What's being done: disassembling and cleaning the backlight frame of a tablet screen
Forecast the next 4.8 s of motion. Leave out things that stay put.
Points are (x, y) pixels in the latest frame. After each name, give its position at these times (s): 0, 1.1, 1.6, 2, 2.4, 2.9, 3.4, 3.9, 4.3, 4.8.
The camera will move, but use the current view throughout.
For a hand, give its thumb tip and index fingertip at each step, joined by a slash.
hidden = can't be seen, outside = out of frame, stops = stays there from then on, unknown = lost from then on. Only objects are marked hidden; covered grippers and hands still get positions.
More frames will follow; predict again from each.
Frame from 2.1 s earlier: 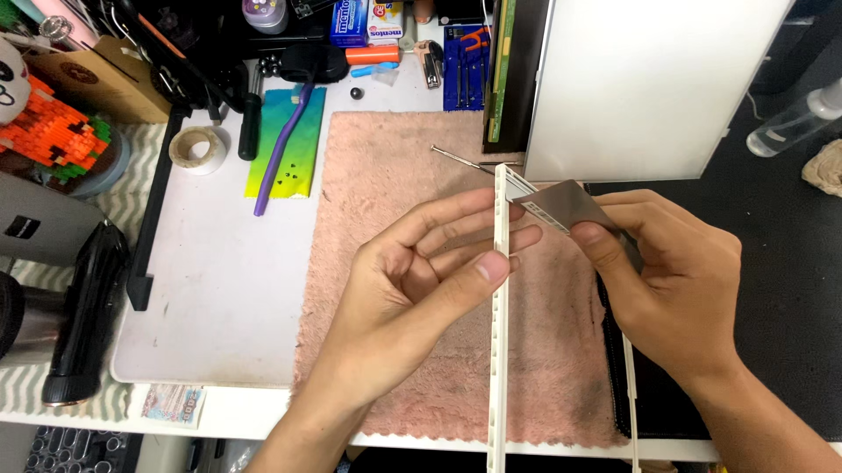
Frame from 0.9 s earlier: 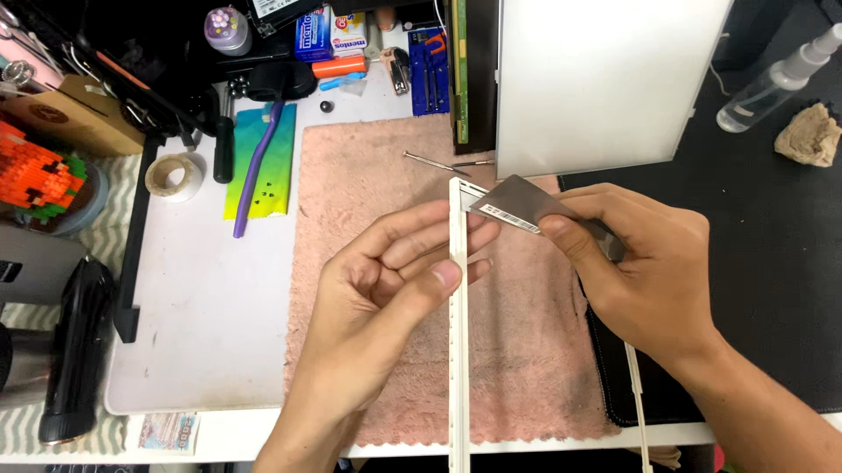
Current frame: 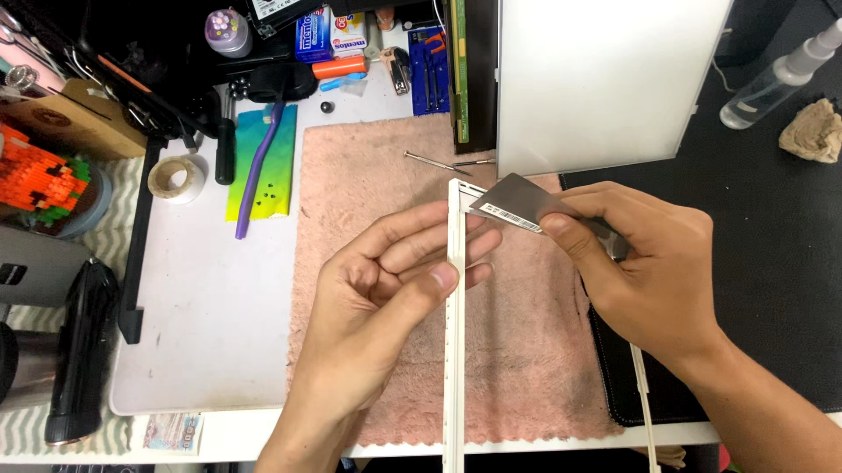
white plastic backlight frame with silver foil strip: (507, 309) (522, 323) (467, 338) (455, 347) (444, 357) (443, 354) (475, 345) stops
left hand: (454, 267)/(457, 207) (436, 260)/(441, 205) (410, 239)/(389, 182) (384, 250)/(385, 202) (393, 279)/(399, 217) (392, 272)/(399, 219) (412, 275)/(403, 225) (363, 306)/(374, 229) (350, 268)/(379, 237) (364, 270)/(382, 240)
right hand: (549, 214)/(548, 218) (533, 232)/(527, 222) (507, 264)/(510, 216) (545, 241)/(538, 185) (501, 284)/(500, 223) (497, 268)/(508, 218) (510, 256)/(515, 190) (503, 277)/(504, 193) (502, 272)/(507, 194) (505, 265)/(515, 200)

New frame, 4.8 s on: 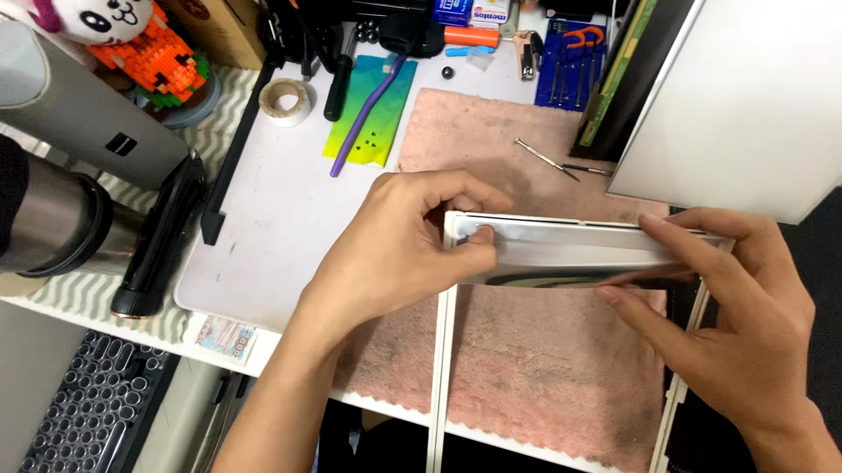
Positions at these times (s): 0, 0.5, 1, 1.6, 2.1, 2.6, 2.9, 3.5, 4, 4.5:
white plastic backlight frame with silver foil strip: (568, 348) (564, 348) (567, 349) (552, 347) (562, 344) (567, 341) (552, 339) (545, 353) (532, 340) (556, 336)
left hand: (489, 242)/(512, 218) (478, 242)/(509, 212) (450, 236)/(493, 188) (493, 227)/(501, 186) (497, 209)/(509, 201) (521, 218)/(513, 207) (524, 209)/(514, 203) (568, 246)/(563, 228) (548, 270)/(534, 238) (400, 201)/(402, 200)
right hand: (609, 280)/(652, 218) (607, 282)/(654, 217) (609, 289)/(652, 222) (611, 280)/(668, 210) (653, 276)/(695, 219) (684, 262)/(707, 225) (690, 249)/(696, 235) (675, 264)/(670, 256) (715, 256)/(692, 215) outside

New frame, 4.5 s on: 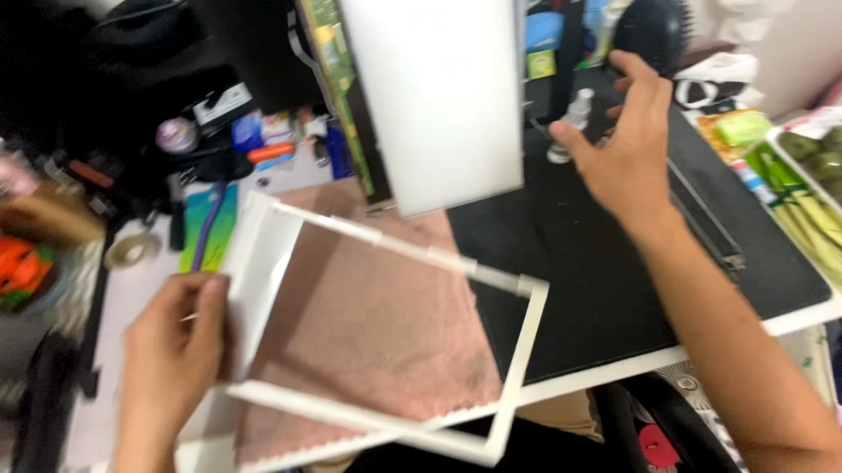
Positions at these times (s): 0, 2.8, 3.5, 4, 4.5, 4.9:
white plastic backlight frame with silver foil strip: (382, 328) (439, 332) stops
small clear spray bottle: (570, 127) (624, 280) (403, 213) (616, 159) (567, 171) (533, 203)
right hand: (556, 130)/(612, 61) (605, 292)/(590, 259) (379, 235)/(368, 208) (587, 161)/(601, 136) (469, 174)/(471, 174) (176, 237)/(182, 238)

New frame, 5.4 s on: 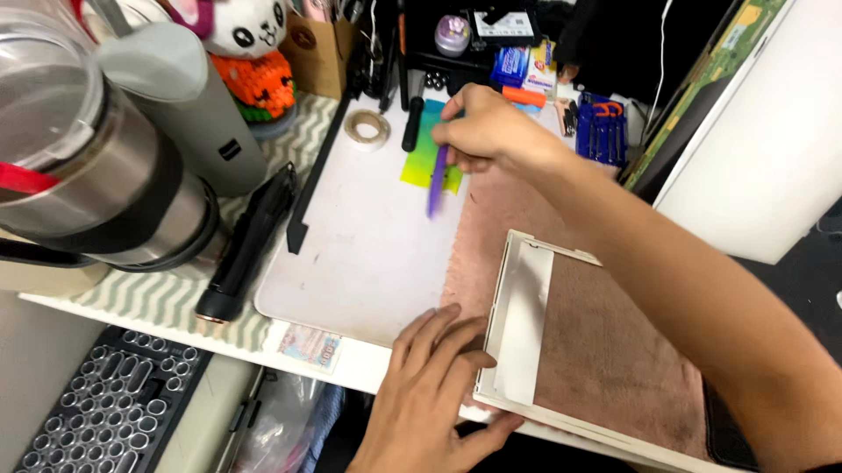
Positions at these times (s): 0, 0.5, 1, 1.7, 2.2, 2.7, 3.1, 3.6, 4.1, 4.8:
purple toothbrush: (441, 160) (630, 264) (594, 254) (575, 241) (552, 228) (544, 207) (544, 216) (530, 249) (525, 281) (530, 310)
left hand: (522, 416)/(491, 364) (543, 418)/(498, 339) (545, 417)/(503, 330) (534, 403)/(493, 326) (528, 406)/(490, 326) (528, 402)/(489, 329) (523, 401)/(488, 333) (522, 396)/(485, 333) (524, 385)/(489, 318) (521, 392)/(486, 310)
right hand: (440, 142)/(445, 128) (624, 237)/(595, 211) (596, 260)/(575, 247) (573, 237)/(550, 232) (563, 221)/(537, 232) (562, 211)/(523, 216) (547, 220)/(525, 227) (538, 241)/(520, 253) (537, 274)/(516, 296) (546, 305)/(516, 323)

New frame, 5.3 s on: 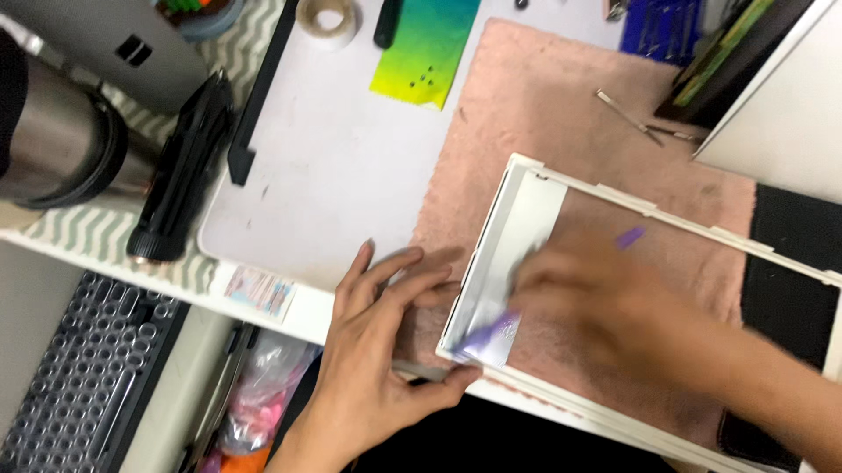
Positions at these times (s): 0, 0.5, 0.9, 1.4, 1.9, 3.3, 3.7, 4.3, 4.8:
purple toothbrush: (546, 296) (642, 171) (616, 263) (630, 228) (579, 265) (571, 389) (686, 425) (591, 392) (564, 385)
left hand: (480, 373)/(449, 276) (481, 371)/(460, 293) (488, 371)/(475, 344) (486, 372)/(468, 340) (486, 376)/(471, 315) (490, 382)/(476, 323) (492, 375)/(480, 323) (493, 383)/(473, 325) (490, 381)/(471, 326)
right hand: (573, 281)/(519, 297) (630, 206)/(593, 195) (598, 252)/(578, 247) (627, 259)/(596, 242) (561, 287)/(526, 290) (559, 395)/(524, 367) (663, 426)/(626, 394) (559, 385)/(535, 366) (540, 384)/(516, 367)

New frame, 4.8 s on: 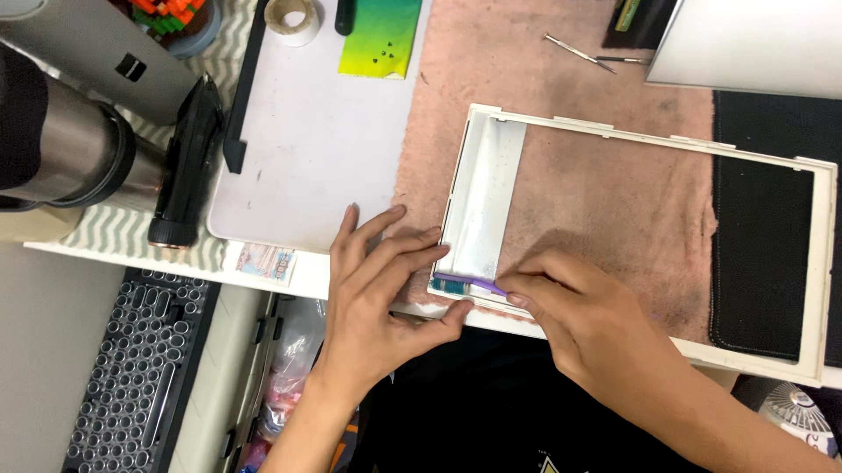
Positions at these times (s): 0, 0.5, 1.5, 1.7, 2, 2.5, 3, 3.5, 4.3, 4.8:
white plastic backlight frame with silver foil strip: (638, 239) (638, 239) (638, 239) (638, 239) (638, 239) (638, 239) (638, 239) (638, 239) (578, 201) (563, 201)
purple toothbrush: (542, 296) (539, 299) (550, 301) (588, 301) (640, 319) (664, 323) (762, 352) outside (807, 295) (758, 304)
left hand: (474, 302)/(448, 253) (468, 303)/(442, 256) (470, 299)/(442, 257) (472, 298)/(448, 255) (478, 296)/(454, 256) (480, 291)/(459, 259) (476, 291)/(460, 259) (476, 296)/(461, 266) (481, 298)/(453, 251) (594, 299)/(583, 283)
right hand: (519, 298)/(497, 288) (527, 302)/(501, 288) (538, 302)/(511, 295) (567, 304)/(541, 294) (614, 321)/(583, 305) (650, 326)/(609, 313) (753, 358)/(694, 333) outside (774, 295)/(755, 286) (703, 306)/(681, 288)

